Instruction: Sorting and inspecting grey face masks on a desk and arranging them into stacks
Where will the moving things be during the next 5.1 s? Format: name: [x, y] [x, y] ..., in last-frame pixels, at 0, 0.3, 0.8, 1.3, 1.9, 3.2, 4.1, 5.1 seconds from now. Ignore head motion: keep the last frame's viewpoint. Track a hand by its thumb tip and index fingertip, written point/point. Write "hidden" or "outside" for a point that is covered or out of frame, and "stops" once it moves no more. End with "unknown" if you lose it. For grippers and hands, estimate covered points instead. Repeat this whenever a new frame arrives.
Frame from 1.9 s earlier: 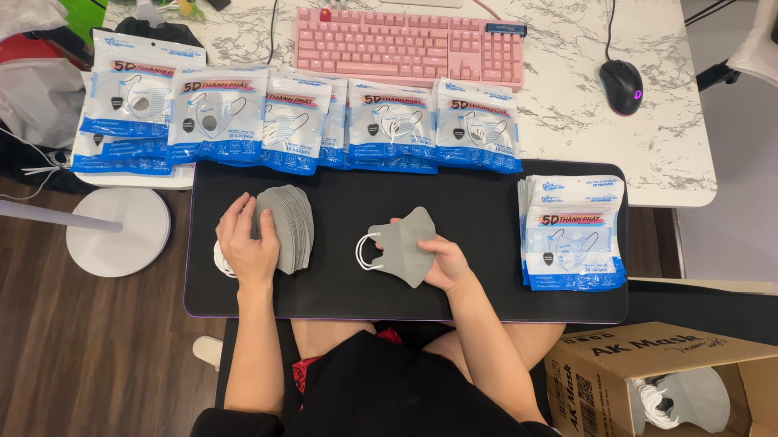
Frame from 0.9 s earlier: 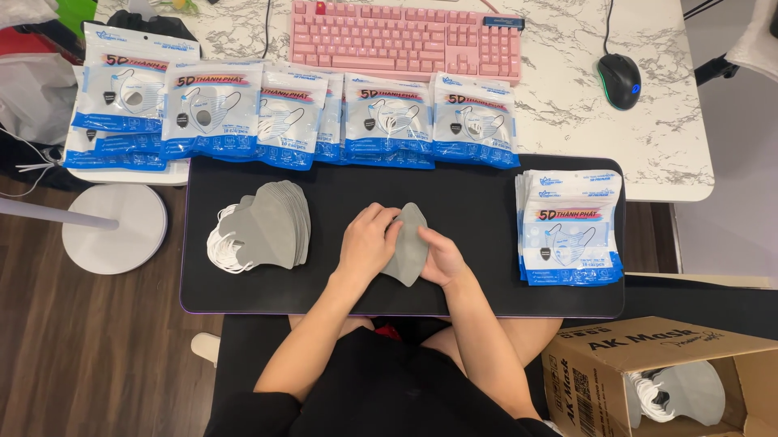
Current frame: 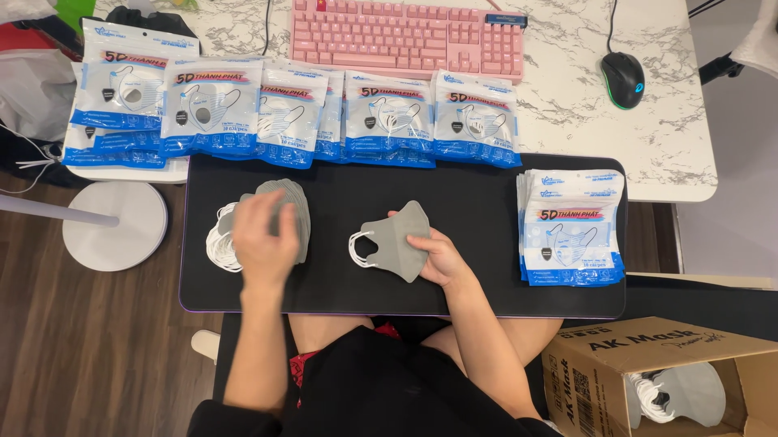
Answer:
grey face mask: [263, 226] [263, 226] [260, 224] [262, 223] [259, 221] [406, 244] hidden hidden
left hand: [289, 203]/[287, 193] [253, 207]/[252, 194] [257, 205]/[251, 196] [259, 203]/[248, 200] [242, 196]/[238, 201] [397, 219]/[394, 212] [270, 204]/[258, 186] [252, 210]/[246, 216]

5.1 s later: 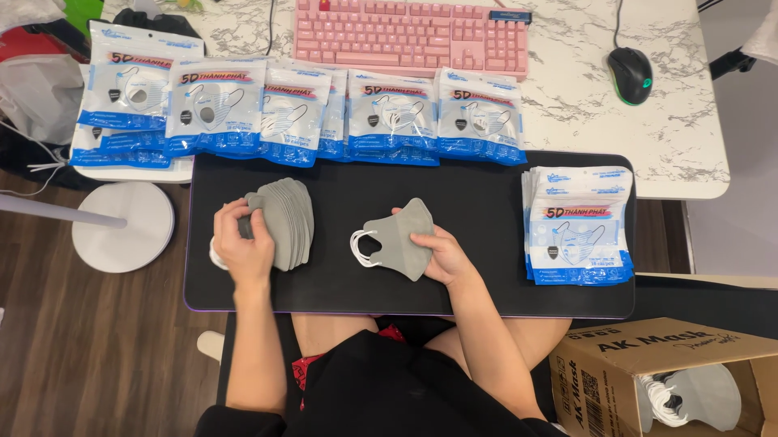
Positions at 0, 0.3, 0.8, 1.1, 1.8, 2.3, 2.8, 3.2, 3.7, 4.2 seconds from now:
bunch of grey face masks: [401, 239] [403, 238] [412, 243] [414, 240] [403, 239] [402, 240] [406, 235] [407, 235] [411, 234] [419, 239]
grey face mask: [261, 227] [277, 227] [409, 243] [413, 240] hidden hidden hidden hidden hidden hidden
grey face mask: hidden hidden [263, 227] [263, 227] [263, 227] [263, 226] [262, 225] [264, 225] [351, 234] [417, 238]
left hand: [256, 210]/[249, 215] [268, 228]/[264, 227] [405, 216]/[404, 211] [409, 213]/[405, 209] [312, 198]/[307, 193] [262, 203]/[262, 197] [262, 203]/[255, 197] [259, 205]/[255, 209] [330, 224]/[324, 207] [406, 217]/[408, 204]
right hand: [410, 238]/[396, 211] [413, 236]/[397, 211] [418, 234]/[406, 223] [438, 212]/[406, 211] [407, 237]/[397, 215] [407, 240]/[397, 215] [413, 236]/[402, 210] [413, 237]/[402, 210] [415, 233]/[403, 210] [436, 217]/[416, 214]

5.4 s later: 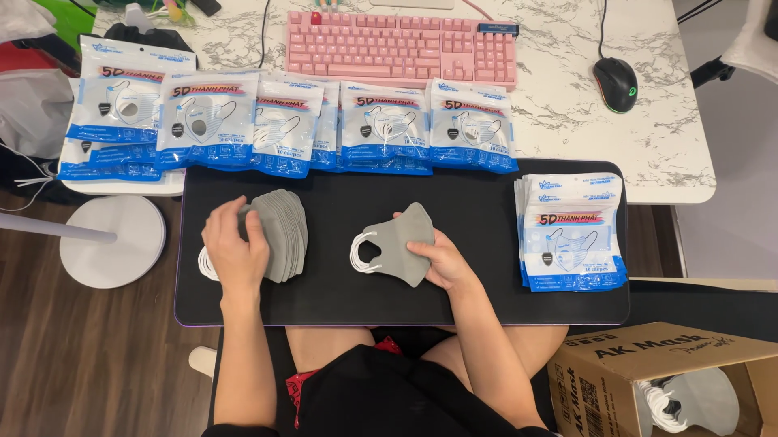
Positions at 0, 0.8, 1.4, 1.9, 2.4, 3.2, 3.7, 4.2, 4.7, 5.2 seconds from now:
bunch of grey face masks: [402, 245] [401, 246] [402, 243] [414, 234] [413, 245] [405, 245] stops
grey face mask: [254, 238] [256, 237] [262, 241] [388, 263] [411, 245] hidden hidden hidden hidden hidden
grey face mask: hidden hidden hidden [255, 244] [255, 244] [255, 244] [255, 244] [255, 241] [255, 242] [271, 246]
left hand: [251, 211]/[247, 200] [255, 216]/[247, 209] [246, 223]/[243, 233] [372, 238]/[370, 220] [402, 220]/[403, 211] [300, 209]/[299, 201] [252, 219]/[255, 209] [252, 218]/[251, 211] [245, 221]/[244, 227] [241, 232]/[241, 237]
right hand: [406, 246]/[397, 219] [407, 248]/[397, 222] [407, 247]/[397, 220] [409, 245]/[400, 225] [433, 218]/[405, 218] [407, 247]/[399, 220] stops

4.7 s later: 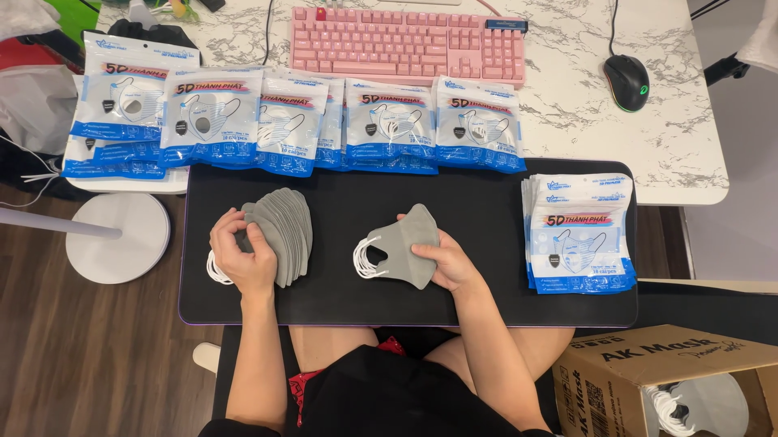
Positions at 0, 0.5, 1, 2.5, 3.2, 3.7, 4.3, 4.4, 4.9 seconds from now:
grey face mask: [259, 243] [276, 247] [384, 259] hidden hidden hidden hidden hidden hidden
grey face mask: hidden hidden [260, 241] [260, 241] [260, 241] [263, 241] [331, 272] [367, 268] [417, 251]
left hand: [250, 221]/[248, 227] [245, 232]/[245, 237] [370, 236]/[366, 218] [303, 221]/[302, 210] [265, 213]/[260, 205] [262, 214]/[254, 214] [305, 250]/[305, 241] [355, 241]/[355, 232] [409, 222]/[408, 218]
right hand: [411, 250]/[400, 221] [412, 250]/[402, 222] [413, 248]/[405, 224] [409, 247]/[405, 224] [410, 249]/[404, 220] [411, 249]/[405, 221] [412, 248]/[404, 220] [412, 247]/[405, 220] [436, 234]/[417, 227]

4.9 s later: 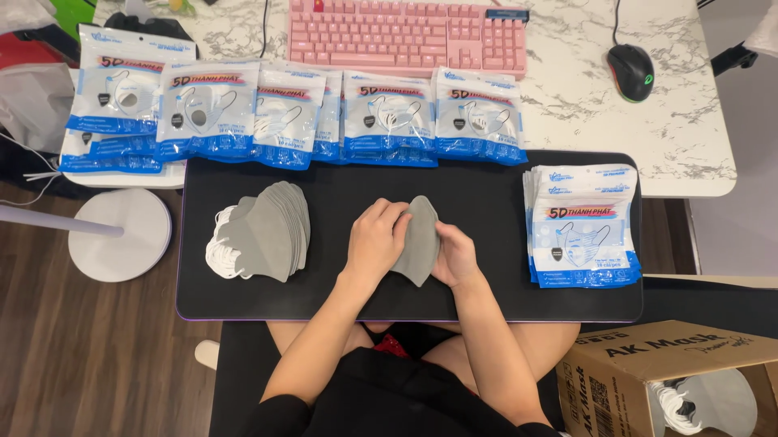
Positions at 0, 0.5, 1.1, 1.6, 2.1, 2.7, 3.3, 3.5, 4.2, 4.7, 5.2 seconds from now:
bunch of grey face masks: [416, 243] [417, 240] [418, 240] [408, 239] [407, 237] [407, 238] [408, 238] [408, 238] [424, 226] [418, 239] [417, 239]
grey face mask: [259, 238] [259, 238] [259, 238] [259, 238] [259, 238] [261, 228] [268, 231] [264, 231] [403, 245] [418, 239] hidden
left hand: [406, 213]/[406, 209] [407, 212]/[406, 207] [409, 215]/[403, 211] [261, 205]/[256, 193] [263, 208]/[256, 195] [260, 206]/[249, 210] [262, 205]/[250, 207] [256, 205]/[244, 206] [396, 216]/[397, 204] [413, 208]/[410, 199] [410, 211]/[407, 203]
right hand: [435, 226]/[416, 219] [412, 240]/[407, 218] [413, 242]/[406, 222] [410, 238]/[403, 219] [410, 237]/[401, 214] [411, 239]/[402, 213] [410, 236]/[403, 217] [410, 237]/[403, 217] [414, 240]/[408, 224] [437, 217]/[413, 211] [410, 237]/[408, 223]

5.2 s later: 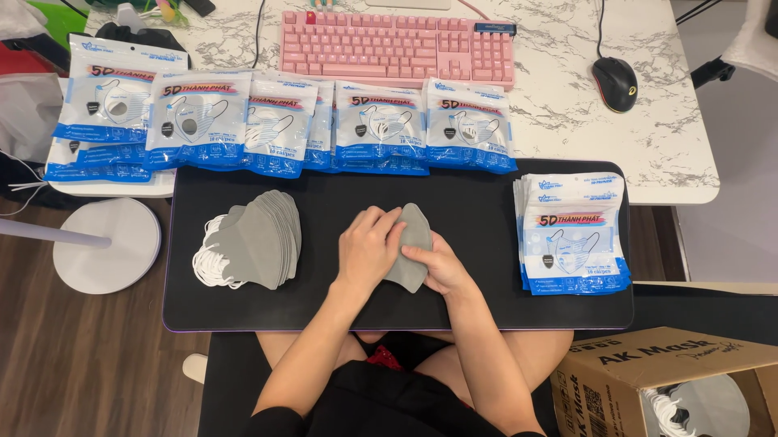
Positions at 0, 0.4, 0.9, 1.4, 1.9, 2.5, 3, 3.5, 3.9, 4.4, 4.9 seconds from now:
bunch of grey face masks: [408, 249] [402, 248] [399, 246] [399, 244] [400, 246] [401, 244] [410, 248] [411, 247] [401, 245] [402, 243] [422, 230]
grey face mask: [247, 246] [247, 246] [247, 246] [253, 239] [255, 240] [326, 266] [409, 247] hidden hidden hidden hidden
blue and white mask pouch: [575, 233] [575, 233] [575, 233] [575, 233] [575, 233] [575, 233] [575, 233] [575, 233] [575, 233] [558, 235] [361, 250]
left hand: [401, 221]/[399, 213] [279, 212]/[275, 206] [253, 211]/[247, 202] [246, 211]/[240, 213] [246, 213]/[238, 227] [311, 237]/[310, 232] [411, 215]/[398, 217] [414, 215]/[399, 213] [532, 232]/[509, 228] [538, 219]/[527, 215] [373, 211]/[382, 198]
right hand: [402, 247]/[400, 233] [402, 244]/[399, 228] [400, 242]/[397, 227] [400, 241]/[397, 226] [401, 243]/[398, 226] [403, 241]/[399, 225] [421, 238]/[408, 230] [400, 248]/[399, 229] stops

